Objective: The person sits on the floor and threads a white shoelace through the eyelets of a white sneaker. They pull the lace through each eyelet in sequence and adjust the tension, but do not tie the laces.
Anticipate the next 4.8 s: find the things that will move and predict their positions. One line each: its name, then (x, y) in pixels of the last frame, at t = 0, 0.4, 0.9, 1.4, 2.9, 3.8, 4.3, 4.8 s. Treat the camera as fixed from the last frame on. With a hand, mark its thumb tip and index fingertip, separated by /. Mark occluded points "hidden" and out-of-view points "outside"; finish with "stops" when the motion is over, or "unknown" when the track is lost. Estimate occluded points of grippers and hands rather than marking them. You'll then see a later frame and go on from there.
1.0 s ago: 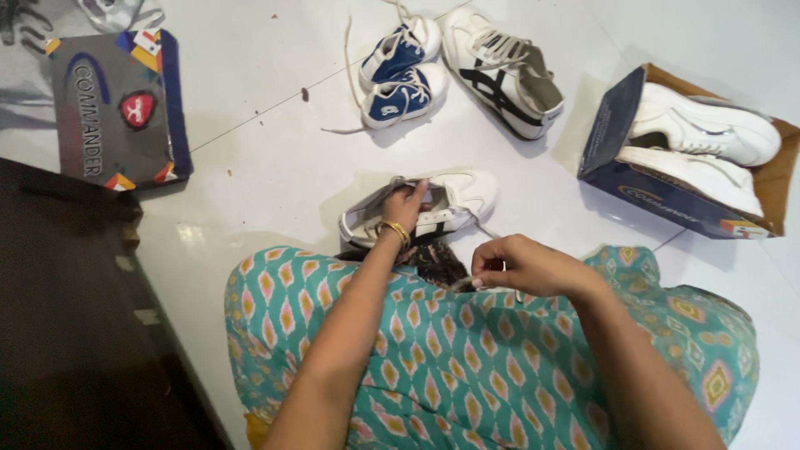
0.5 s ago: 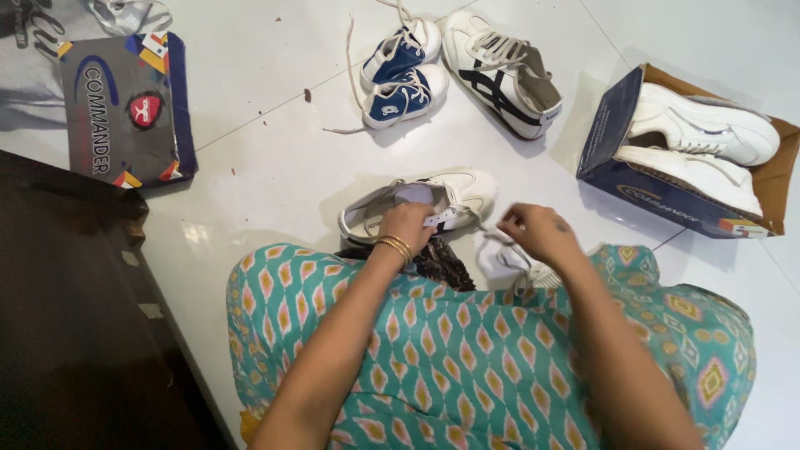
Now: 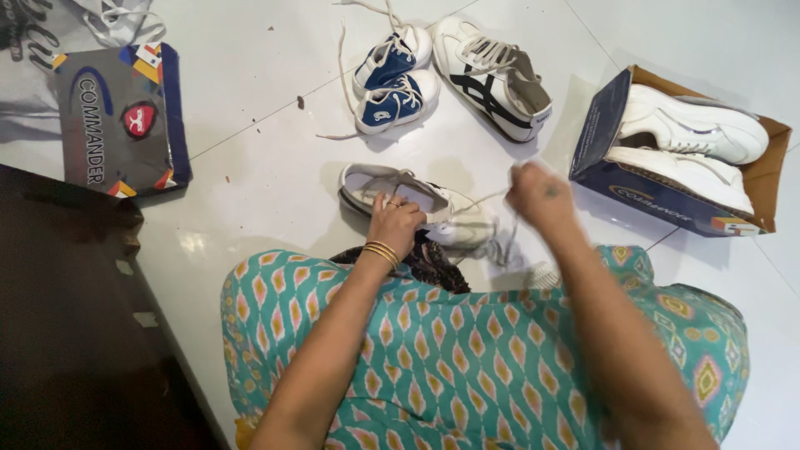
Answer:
white sneaker with black stripes: (422, 210) (428, 209) (427, 206) (423, 203) (414, 192) (409, 202) stops
white shoelace: (488, 210) (442, 176) (443, 181) (446, 164) (455, 181) stops
left hand: (410, 225)/(421, 223) (417, 225)/(424, 222) (428, 229)/(431, 219) (436, 234)/(431, 224) (432, 227)/(419, 199) (429, 226)/(417, 210) stops
right hand: (515, 184)/(520, 178) (449, 132)/(454, 124) (455, 228)/(459, 230) (459, 228)/(451, 224) (466, 265)/(468, 263) (516, 263)/(513, 258) (441, 224)/(442, 222) (457, 249)/(467, 229)

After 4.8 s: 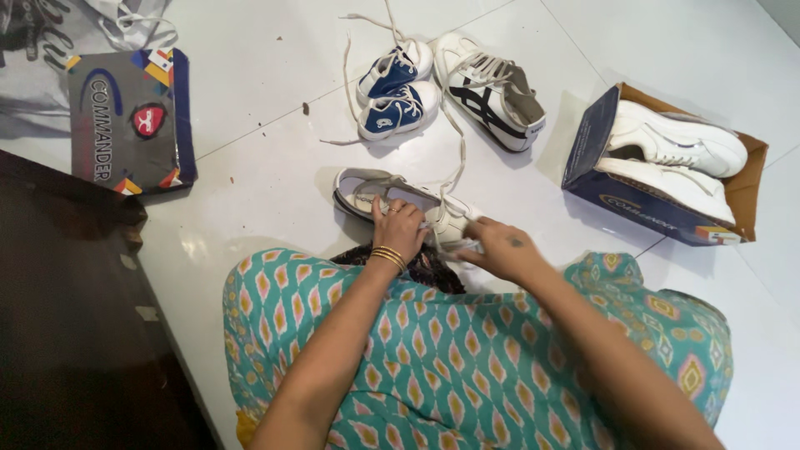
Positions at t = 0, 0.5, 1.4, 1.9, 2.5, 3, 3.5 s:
white shoelace: (450, 194) (450, 193) (510, 203) (517, 208) (532, 209) (532, 209) (514, 206)
left hand: (426, 230)/(421, 221) (426, 224)/(419, 217) (427, 227)/(421, 217) (427, 224)/(422, 215) (397, 191)/(393, 173) (410, 176)/(404, 169) (407, 195)/(408, 191)
right hand: (457, 255)/(467, 236) (467, 266)/(463, 260) (539, 209)/(555, 181) (476, 246)/(478, 244) (429, 220)/(429, 211) (417, 207)/(424, 187) (406, 204)/(410, 200)

